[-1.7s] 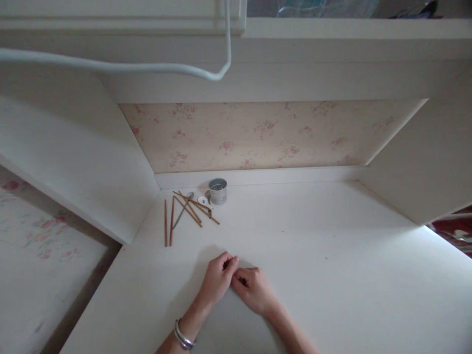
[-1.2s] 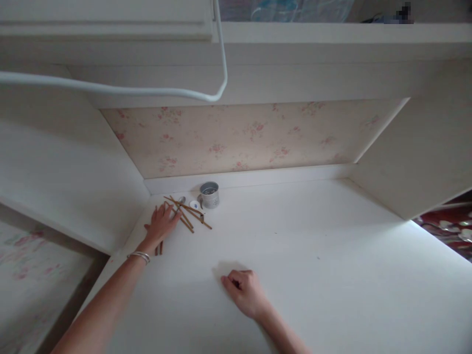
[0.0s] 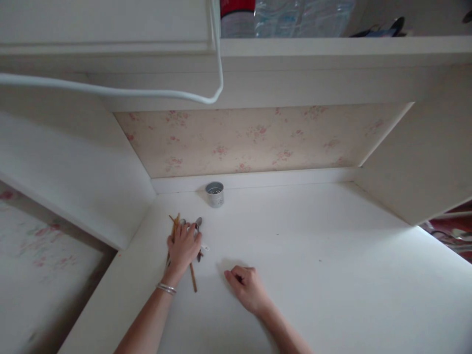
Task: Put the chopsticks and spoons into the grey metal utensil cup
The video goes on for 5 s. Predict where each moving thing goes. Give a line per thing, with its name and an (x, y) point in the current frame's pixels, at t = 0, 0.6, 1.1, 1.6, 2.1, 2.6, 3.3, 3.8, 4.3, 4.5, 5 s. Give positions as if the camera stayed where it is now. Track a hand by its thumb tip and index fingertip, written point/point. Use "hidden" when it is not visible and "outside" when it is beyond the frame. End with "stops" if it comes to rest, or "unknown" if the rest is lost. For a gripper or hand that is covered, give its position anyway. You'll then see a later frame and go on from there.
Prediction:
grey metal utensil cup: (215, 195) (215, 195) (214, 194) (217, 207) (219, 243) (220, 248) stops
white ceramic spoon: (204, 247) (199, 283) (198, 283) (198, 284) (201, 281) (205, 265) (206, 262) (194, 256) stops
long metal spoon: hidden hidden (161, 251) (145, 279) (149, 283) (154, 286) (161, 290) (150, 285) stops
short metal spoon: (199, 236) (194, 264) (192, 261) (193, 261) (195, 266) (199, 260) (200, 257) stops
wooden chopstick: hidden hidden hidden hidden hidden hidden (167, 242) (181, 260) stops
wooden chopstick: (192, 274) (181, 319) (176, 324) (165, 332) (167, 333) hidden hidden (175, 295) stops
left hand: (197, 234)/(195, 225) (191, 261)/(192, 248) (191, 263)/(190, 248) (190, 262)/(191, 246) (191, 261)/(191, 248) (196, 255)/(195, 244) (197, 249)/(194, 241) (264, 298)/(249, 315) (253, 302)/(244, 305) stops
right hand: (227, 272)/(236, 288) (221, 273)/(227, 290) (213, 206)/(214, 192) (217, 215)/(216, 212) (221, 255)/(220, 251) (226, 263)/(221, 252) (246, 264)/(245, 257) (247, 260)/(246, 254) (246, 261)/(249, 267) (248, 262)/(252, 268) (248, 268)/(253, 275)

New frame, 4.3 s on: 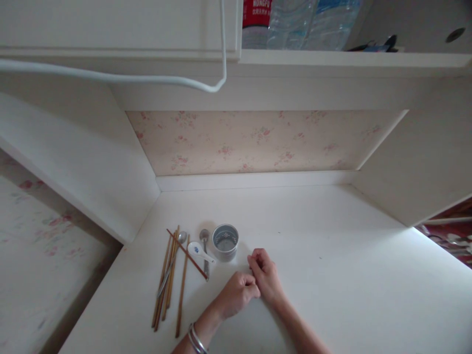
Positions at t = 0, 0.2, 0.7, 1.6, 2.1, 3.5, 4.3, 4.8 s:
grey metal utensil cup: (226, 242) (226, 242) (226, 242) (226, 242) (226, 242) (226, 242) (225, 242) (242, 253)
wooden chopstick: (187, 254) (187, 254) (187, 254) (187, 254) (187, 254) (184, 252) (172, 250) (170, 264)
left hand: (258, 294)/(249, 296) (258, 295)/(250, 297) (258, 294)/(251, 297) (257, 293)/(243, 303) (183, 264)/(183, 266) (180, 253)/(185, 249) (170, 270)/(176, 261) (169, 276)/(178, 264)
right hand: (250, 256)/(252, 261) (252, 256)/(256, 263) (253, 262)/(257, 268) (248, 256)/(254, 265) (247, 257)/(252, 265) (244, 273)/(248, 279) (218, 262)/(230, 232) (234, 267)/(246, 242)

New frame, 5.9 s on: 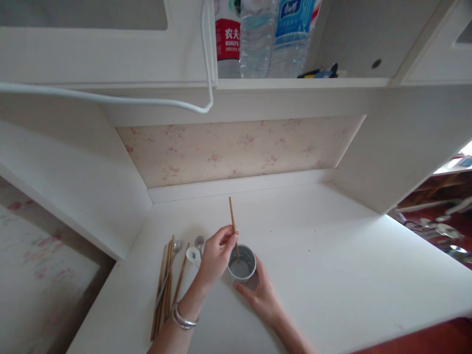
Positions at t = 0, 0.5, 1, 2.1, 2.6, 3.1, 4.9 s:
wooden chopstick: (235, 230) (238, 241) (237, 245) (235, 242) (238, 243) (242, 242) (237, 237)
wooden chopstick: (169, 285) (169, 285) (169, 285) (169, 285) (169, 285) (169, 278) (235, 249)
left hand: (238, 235)/(237, 229) (243, 238)/(242, 238) (241, 244)/(241, 243) (250, 285)/(236, 252) (250, 287)/(237, 252) (252, 288)/(238, 252) (252, 286)/(242, 253)
right hand: (238, 284)/(247, 253) (241, 287)/(247, 254) (241, 287)/(246, 254) (236, 288)/(233, 277) (151, 285)/(156, 282) (165, 269)/(166, 263) (235, 245)/(234, 232)

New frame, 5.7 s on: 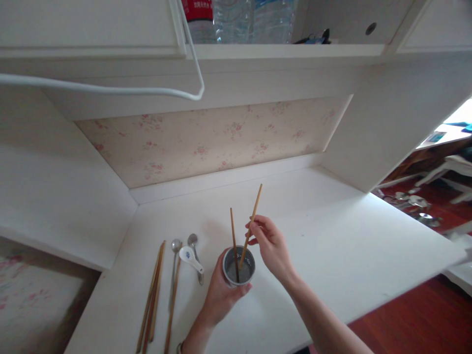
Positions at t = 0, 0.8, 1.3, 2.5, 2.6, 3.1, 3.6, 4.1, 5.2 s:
wooden chopstick: (251, 226) (241, 238) (238, 243) stops
wooden chopstick: (150, 298) (150, 298) (150, 298) (150, 298) (150, 298) (151, 272) (161, 295) (163, 272) (234, 245)
left hand: (250, 284)/(235, 249) (250, 283)/(235, 249) (251, 283)/(236, 248) (243, 300)/(222, 258) (221, 292)/(208, 262) (156, 279)/(152, 278) (169, 274)/(165, 284) (168, 259)/(167, 253) (235, 241)/(235, 242)
right hand: (252, 224)/(249, 221) (242, 235)/(239, 235) (238, 238)/(236, 241) (240, 294)/(236, 248) stops

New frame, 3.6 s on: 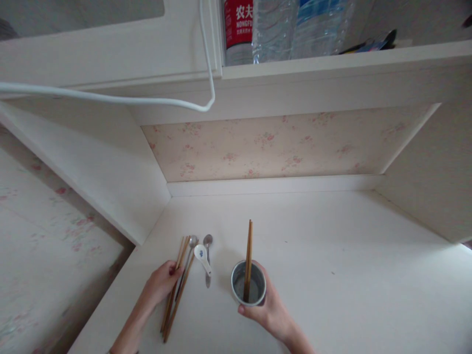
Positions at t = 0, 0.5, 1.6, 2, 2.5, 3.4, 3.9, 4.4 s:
wooden chopstick: (173, 282) (176, 262) (245, 258) (249, 260) (249, 263) (246, 261) (240, 259) (240, 257)
wooden chopstick: (173, 292) (173, 292) (173, 292) (173, 292) (173, 292) (173, 292) (173, 292) (159, 289)
left hand: (183, 266)/(178, 273) (182, 252)/(184, 246) (246, 254)/(246, 255) (250, 262)/(250, 258) (254, 250)/(253, 261) (254, 315)/(243, 258) (256, 310)/(245, 260) (256, 308)/(241, 260)
right hand: (241, 311)/(246, 264) (240, 310)/(247, 263) (242, 314)/(246, 262) (241, 315)/(247, 262) (240, 314)/(248, 263) (246, 314)/(246, 264) (256, 276)/(256, 257) (168, 282)/(171, 275)

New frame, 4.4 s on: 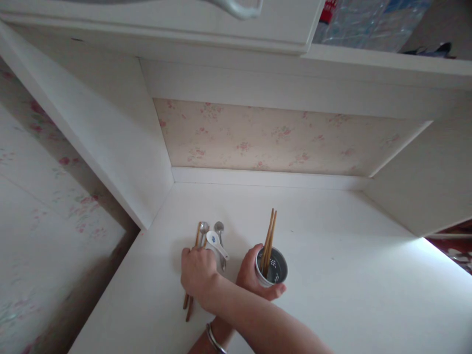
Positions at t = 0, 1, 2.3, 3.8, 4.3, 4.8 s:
grey metal utensil cup: (271, 267) (258, 273) (273, 266) stops
wooden chopstick: (268, 242) (271, 216) (271, 244) stops
wooden chopstick: (271, 242) (274, 217) (274, 244) stops
wooden chopstick: (192, 270) (248, 221) (268, 244) stops
wooden chopstick: (197, 239) (197, 239) (197, 239) (198, 269) (212, 245) (268, 227)
left hand: (280, 287)/(260, 245) (280, 284)/(265, 245) (283, 284)/(261, 243) (211, 248)/(195, 262) (213, 232)/(208, 235) (269, 226)/(266, 230)
right hand: (188, 265)/(188, 259) (248, 229)/(247, 211) (289, 295)/(273, 244) (272, 293)/(271, 249) stops

